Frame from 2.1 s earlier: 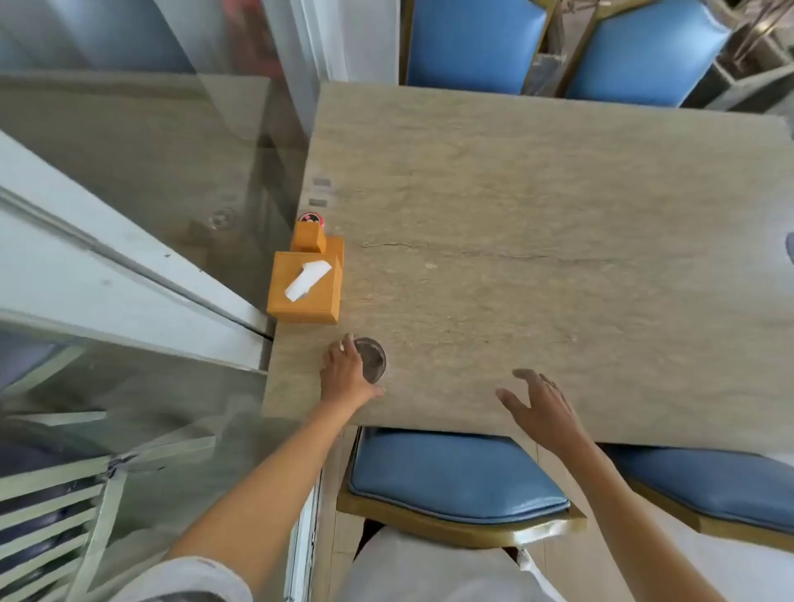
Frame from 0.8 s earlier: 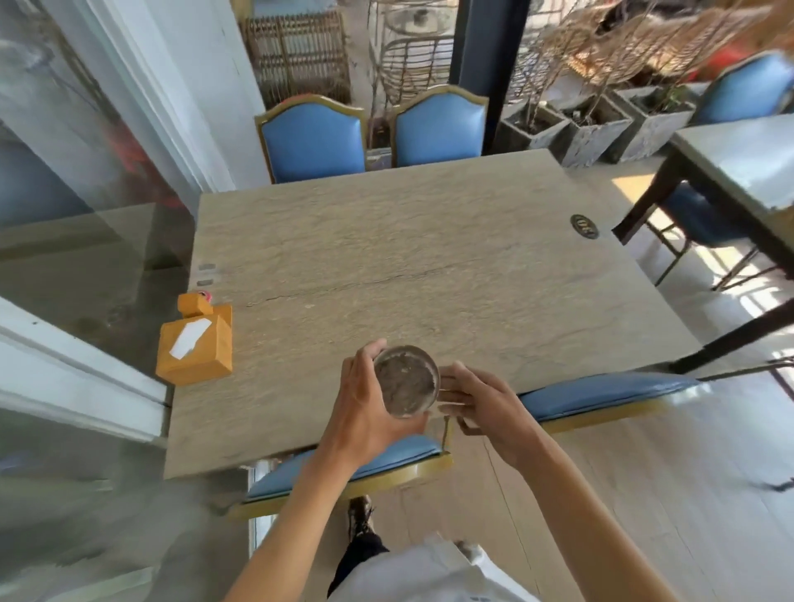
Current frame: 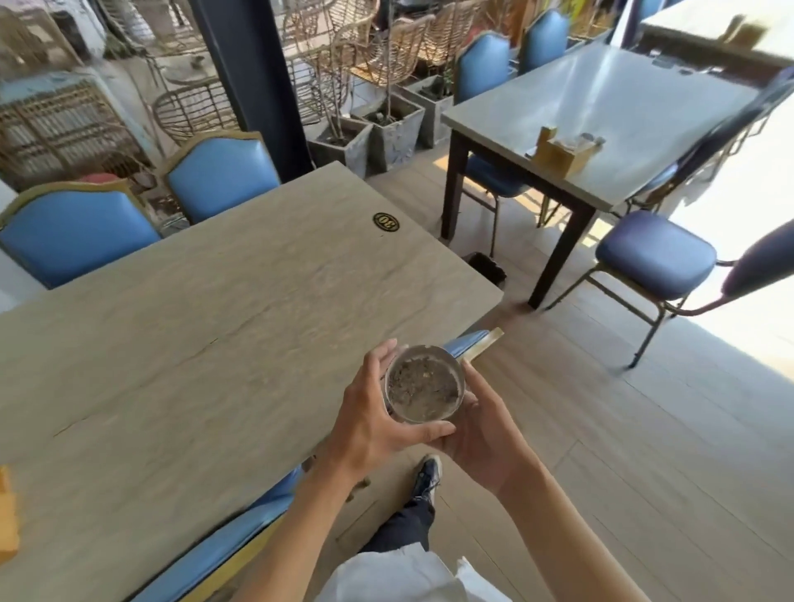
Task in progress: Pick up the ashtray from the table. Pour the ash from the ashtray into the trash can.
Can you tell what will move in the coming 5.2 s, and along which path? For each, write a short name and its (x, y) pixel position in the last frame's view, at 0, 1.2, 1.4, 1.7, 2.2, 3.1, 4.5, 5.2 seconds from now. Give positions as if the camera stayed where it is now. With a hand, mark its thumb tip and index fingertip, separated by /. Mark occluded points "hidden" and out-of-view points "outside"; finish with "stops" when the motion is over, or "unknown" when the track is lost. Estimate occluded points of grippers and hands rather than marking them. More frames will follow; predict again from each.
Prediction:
round metal ashtray: (423, 385) (669, 252) (649, 230) (593, 196) (551, 169) (498, 228) (476, 271) (477, 271)
left hand: (451, 432)/(395, 341) (593, 268)/(584, 261) (577, 261)/(570, 254) (549, 227)/(539, 225) (516, 213)/(501, 218) (485, 264)/(476, 273) (467, 292)/(460, 295) (468, 291)/(459, 297)
right hand: (460, 364)/(416, 378) (690, 231)/(644, 246) (665, 210)/(625, 228) (603, 176)/(572, 196) (555, 150)/(536, 176) (495, 219)/(490, 232) (469, 265)/(471, 275) (468, 267)/(471, 275)

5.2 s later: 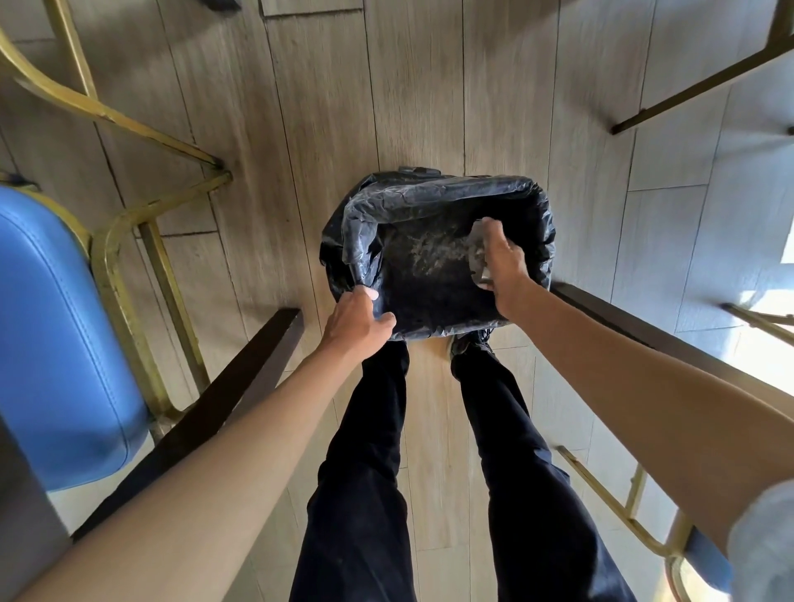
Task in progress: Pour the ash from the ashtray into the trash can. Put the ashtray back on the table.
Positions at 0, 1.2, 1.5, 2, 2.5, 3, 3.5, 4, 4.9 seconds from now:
round metal ashtray: (481, 254) (458, 277) (461, 277) (461, 281) (422, 294) (512, 305) outside hidden hidden
left hand: (390, 313)/(372, 293) (392, 315)/(372, 293) (393, 315)/(372, 294) (393, 316)/(373, 293) (390, 319)/(374, 292) (387, 351)/(376, 334) (548, 577)/(513, 484) unknown
right hand: (475, 225)/(464, 245) (430, 298)/(471, 254) (436, 300)/(477, 256) (437, 304)/(476, 256) (404, 322)/(430, 271) (498, 284)/(500, 283) outside/(788, 444) unknown

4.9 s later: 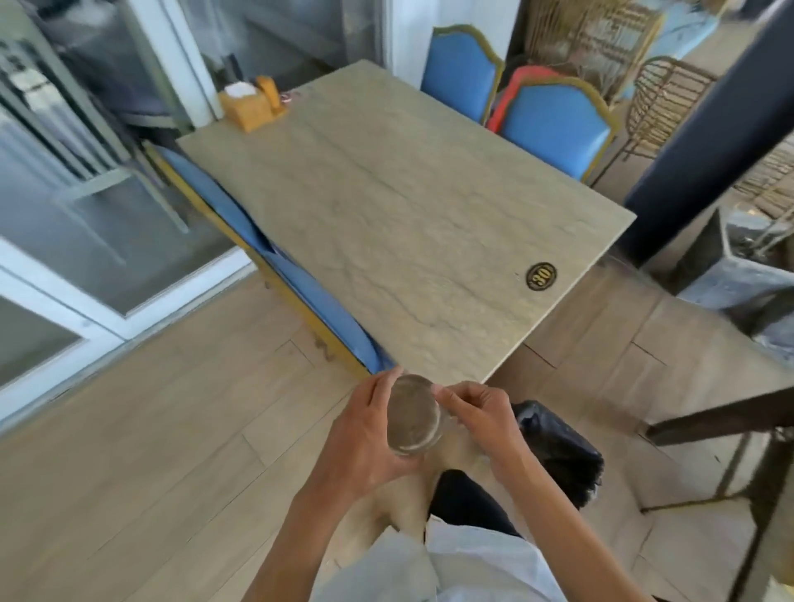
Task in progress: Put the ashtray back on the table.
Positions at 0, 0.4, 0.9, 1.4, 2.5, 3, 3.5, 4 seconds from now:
round metal ashtray: (412, 413) (317, 329) (312, 225) (319, 216) (354, 200) (372, 184) (384, 171) (394, 167)
left hand: (436, 456)/(403, 362) (339, 361)/(307, 293) (319, 248)/(311, 201) (318, 231)/(322, 206) (353, 211)/(341, 194) (370, 195)/(359, 180) (384, 183)/(373, 168) (392, 179)/(381, 166)
right hand: (436, 386)/(438, 403) (391, 323)/(392, 329) (367, 279)/(377, 276) (372, 248)/(397, 238) (379, 227)/(402, 224) (379, 224)/(401, 222) (388, 219)/(408, 213) (388, 221)/(408, 214)

